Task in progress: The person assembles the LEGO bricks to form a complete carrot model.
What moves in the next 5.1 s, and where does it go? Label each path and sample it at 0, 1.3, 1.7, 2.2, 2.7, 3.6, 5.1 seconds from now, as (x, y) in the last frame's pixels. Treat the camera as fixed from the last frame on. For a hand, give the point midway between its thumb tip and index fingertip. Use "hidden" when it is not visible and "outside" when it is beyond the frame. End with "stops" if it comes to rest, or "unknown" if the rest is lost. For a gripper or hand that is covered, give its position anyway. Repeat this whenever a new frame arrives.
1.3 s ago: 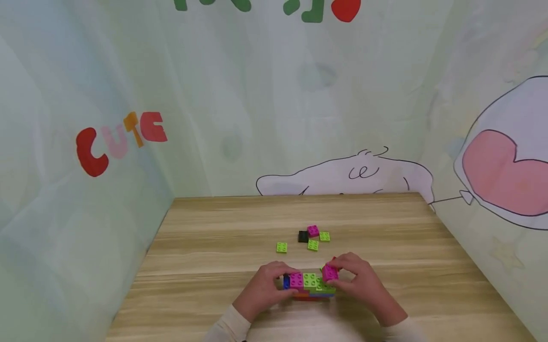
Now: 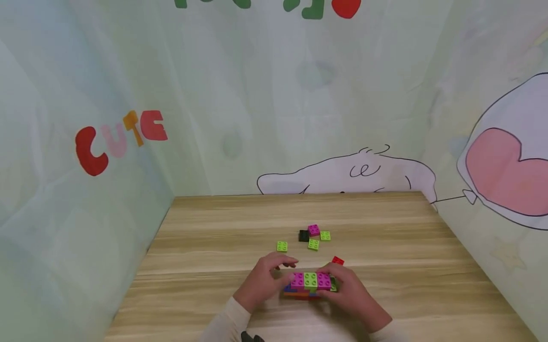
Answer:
black LEGO brick: (304, 236) (301, 272) (305, 275) stops
magenta LEGO brick: (314, 230) (314, 230) (314, 230) (314, 230) (314, 230) (323, 253) (318, 277)
left hand: (288, 265) (295, 270) (299, 274) (300, 275) (293, 277) stops
right hand: (304, 281) (306, 281) (306, 281) (306, 281) (311, 241) (309, 251) (323, 262)

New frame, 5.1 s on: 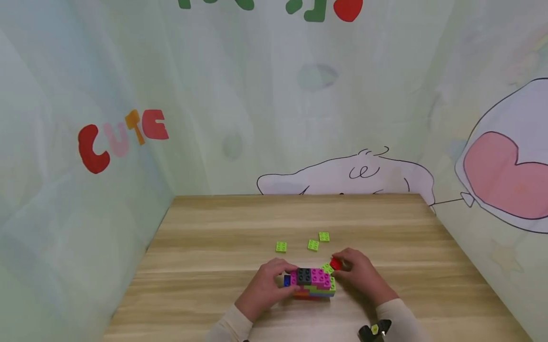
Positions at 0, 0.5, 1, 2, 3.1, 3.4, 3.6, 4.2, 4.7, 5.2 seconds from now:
red LEGO brick: (336, 264) (326, 266) (326, 274) stops
lime green LEGO plate: (281, 247) (281, 247) (281, 247) (282, 247) (300, 273) stops
left hand: (290, 278) (291, 277) (290, 277) (274, 246) (295, 273) (294, 275) (293, 275) (294, 278) (290, 282) (291, 282)
right hand: (321, 262) (314, 264) (311, 274) (306, 275) (306, 275) (306, 275) (305, 275) (307, 271) (298, 245) (298, 244)

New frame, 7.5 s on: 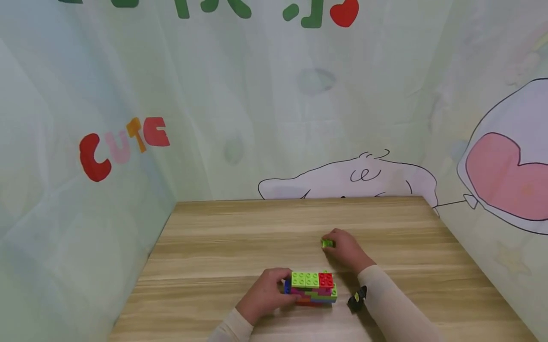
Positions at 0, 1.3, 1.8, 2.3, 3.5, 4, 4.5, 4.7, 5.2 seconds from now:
multicolored LEGO carrot model: (311, 291) (311, 291) (327, 304) (330, 303) (317, 291) (316, 290) (318, 286) (315, 283) (313, 277)
magenta LEGO brick: (325, 292) hidden hidden hidden hidden hidden (331, 285) (328, 277) (326, 268)
black LEGO brick: hidden hidden hidden hidden hidden hidden (312, 281) (309, 269) (307, 261)
magenta LEGO brick: hidden hidden hidden hidden hidden hidden (323, 281) (322, 269) (319, 262)
red LEGO brick: (326, 280) (324, 280) (341, 293) (344, 294) (332, 280) (330, 279) (329, 273) (327, 262) (324, 257)
lime green LEGO plate: (298, 279) (299, 279) (315, 293) (318, 292) (309, 279) (309, 278) (308, 270) (305, 261) (302, 256)
lime green LEGO plate: (312, 279) (312, 279) (330, 293) (332, 294) (321, 279) (319, 278) (319, 271) (315, 261) (313, 256)
lime green LEGO plate: (327, 243) (334, 279) (353, 293) (355, 293) (342, 279) (340, 278) (340, 270) (335, 259) (329, 253)
lime green LEGO plate: hidden hidden (327, 277) (325, 277) (299, 278) (299, 276) (299, 266) (297, 257) (296, 252)
left hand: (289, 290) (291, 287) (302, 270) (313, 275) (291, 279) (292, 277) (289, 281) (287, 277) (285, 276)
right hand: (312, 243) (313, 278) (325, 293) (329, 294) (317, 281) (316, 280) (322, 284) (320, 284) (319, 279)

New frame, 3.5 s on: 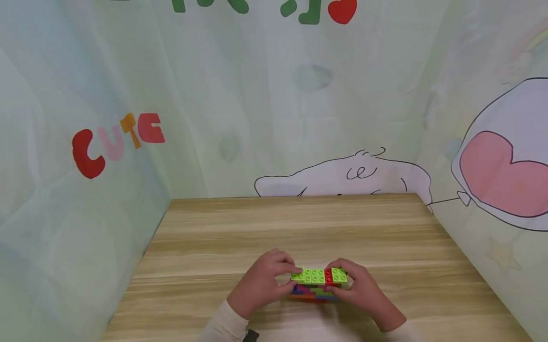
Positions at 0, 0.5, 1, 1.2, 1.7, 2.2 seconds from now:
multicolored LEGO carrot model: (314, 288) (313, 287) (315, 283) (312, 280) (310, 274) hidden
magenta LEGO brick: hidden hidden (328, 282) (324, 274) (322, 266) hidden
black LEGO brick: hidden hidden (309, 278) (306, 266) (304, 258) hidden
magenta LEGO brick: hidden hidden (320, 278) (318, 266) (316, 259) hidden
red LEGO brick: (329, 276) (327, 275) (326, 270) (324, 259) (321, 254) hidden
lime green LEGO plate: (306, 276) (306, 275) (305, 267) (302, 259) (299, 253) hidden
lime green LEGO plate: (318, 276) (316, 275) (316, 268) (312, 259) (310, 253) hidden
lime green LEGO plate: (339, 276) (337, 274) (336, 267) (331, 256) (326, 251) hidden
lime green LEGO plate: (297, 276) (296, 273) (296, 264) (294, 254) (293, 249) hidden

